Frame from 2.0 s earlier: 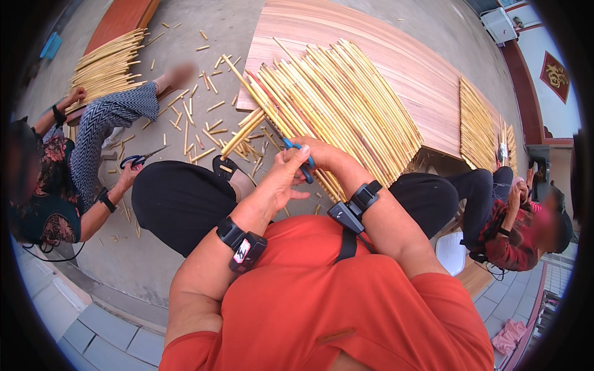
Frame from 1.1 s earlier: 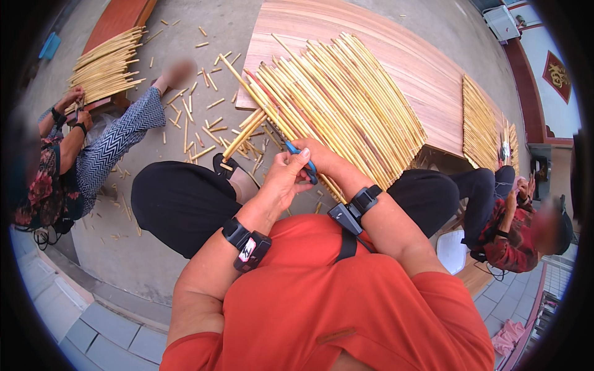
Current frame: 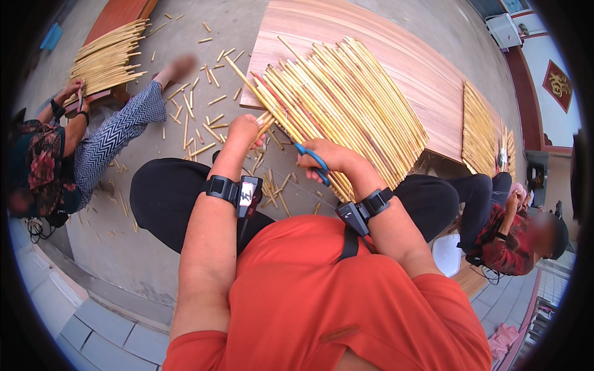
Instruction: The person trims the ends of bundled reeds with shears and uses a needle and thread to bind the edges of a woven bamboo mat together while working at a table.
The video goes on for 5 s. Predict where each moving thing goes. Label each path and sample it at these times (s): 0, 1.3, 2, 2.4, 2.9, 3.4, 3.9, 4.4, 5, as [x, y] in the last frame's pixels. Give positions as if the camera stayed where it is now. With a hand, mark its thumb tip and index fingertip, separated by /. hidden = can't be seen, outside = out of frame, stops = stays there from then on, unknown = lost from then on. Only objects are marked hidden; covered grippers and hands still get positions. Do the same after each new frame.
left hand: [262, 120]/[263, 127] [261, 124]/[261, 129] [299, 147]/[308, 158] [307, 148]/[309, 160] [267, 139]/[260, 127] [252, 120]/[253, 116] [258, 146]/[258, 140] [277, 134]/[277, 129] [288, 129]/[294, 121]
right hand: [302, 163]/[304, 165] [299, 156]/[299, 159] [294, 156]/[297, 159] [293, 158]/[299, 163] [289, 162]/[291, 164] [303, 172]/[304, 175] [301, 168]/[301, 172] [298, 166]/[301, 169] [305, 158]/[308, 158]

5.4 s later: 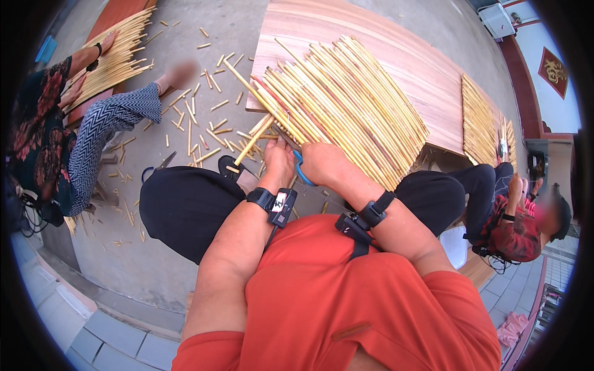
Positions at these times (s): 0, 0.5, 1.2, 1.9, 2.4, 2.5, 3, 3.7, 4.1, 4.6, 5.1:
blue-handled scissors: [296, 154] [302, 155] [298, 152] [297, 152] [312, 155] [339, 136] [414, 142] [445, 122] [438, 122] [461, 155] [461, 155]
woven reed mat: [342, 109] [341, 111] [341, 112] [341, 111] [342, 110] [342, 108] [340, 116] [332, 101] [341, 102] [365, 95] [392, 77]
left hand: [283, 135]/[284, 128] [270, 124]/[270, 121] [269, 125]/[267, 117] [268, 124]/[268, 116] [259, 133]/[270, 136] [265, 133]/[279, 137] [306, 145]/[301, 135] [293, 128]/[292, 126] [323, 147]/[322, 141] [344, 156]/[336, 137] [380, 157]/[372, 127]
right hand: [308, 160]/[311, 159] [300, 168]/[302, 169] [296, 164]/[298, 164] [297, 165]/[301, 166] [307, 169]/[313, 164] [330, 152]/[339, 141] [410, 152]/[412, 148] [437, 133]/[442, 125] [437, 135]/[435, 130] [460, 133]/[449, 122] [458, 162]/[451, 162]

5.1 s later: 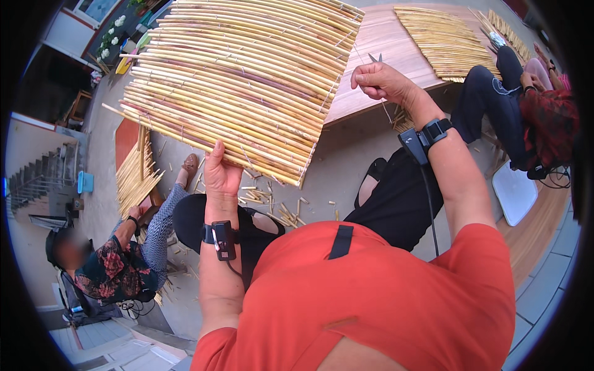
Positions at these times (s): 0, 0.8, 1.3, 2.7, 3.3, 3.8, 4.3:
woven reed mat: [237, 79] [228, 69] [259, 106] [272, 105] stops
needle and white thread: [364, 70] [302, 153] [312, 149] [360, 115] [377, 118] [354, 106] hidden
left hand: [219, 141]/[221, 125] [205, 118]/[212, 110] [246, 136]/[247, 132] [255, 67]/[250, 55] [284, 84]/[284, 89] [221, 73]/[219, 43] [251, 66]/[256, 28]
right hand: [356, 76]/[353, 85] [304, 159]/[295, 162] [317, 150]/[320, 158] [366, 116]/[368, 126] [379, 132]/[377, 132] [361, 121]/[358, 105] [289, 110]/[286, 103]

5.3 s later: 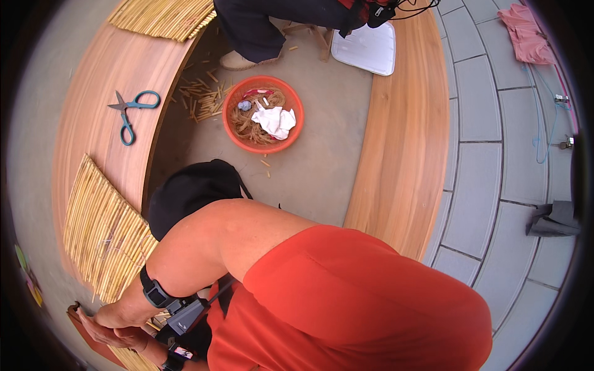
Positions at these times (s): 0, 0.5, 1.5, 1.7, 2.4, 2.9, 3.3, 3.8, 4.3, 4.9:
left hand: [101, 328]/[82, 308] [116, 308]/[119, 300] [148, 298]/[122, 288] [128, 294]/[130, 283] [120, 316]/[117, 301] [125, 323]/[121, 302] [141, 336]/[137, 323] [144, 329]/[140, 326] [150, 328]/[146, 322] [135, 313]/[150, 312]
right hand: [99, 321]/[109, 319] [93, 313]/[119, 324] [145, 327]/[160, 318] [125, 315]/[139, 324] [92, 253]/[115, 300] [87, 249]/[101, 301] [96, 262]/[99, 291] [103, 302]/[92, 299] [105, 251]/[99, 304] [74, 251]/[118, 255]

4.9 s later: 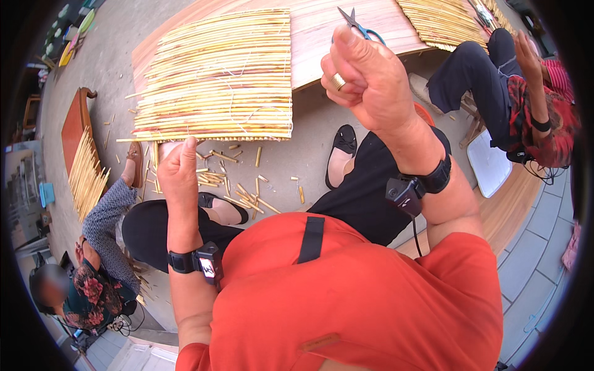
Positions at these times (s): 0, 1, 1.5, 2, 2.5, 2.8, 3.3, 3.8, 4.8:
woven reed mat: [218, 74] [218, 74] [218, 74] [218, 74] [219, 67] [213, 79] [210, 80] [214, 84] [230, 66]
needle and white thread: hidden [277, 91] [273, 73] [324, 67] [367, 70] [381, 79] [369, 85] [334, 86] [323, 49]
left hand: [188, 140]/[198, 156] [245, 98]/[246, 101] [229, 51]/[233, 51] [166, 61]/[154, 32] [284, 127]/[284, 124] [273, 130]/[274, 128] [234, 122]/[226, 106] [246, 103]/[225, 86] [216, 91]/[196, 82]
right hand: [351, 19]/[362, 81] [307, 116]/[306, 96] [290, 84]/[296, 100] [339, 32]/[326, 44] [479, 17]/[466, 7] [494, 42]/[484, 29] [488, 31]/[474, 20] [391, 16]/[378, 18] [339, 22]/[330, 24]

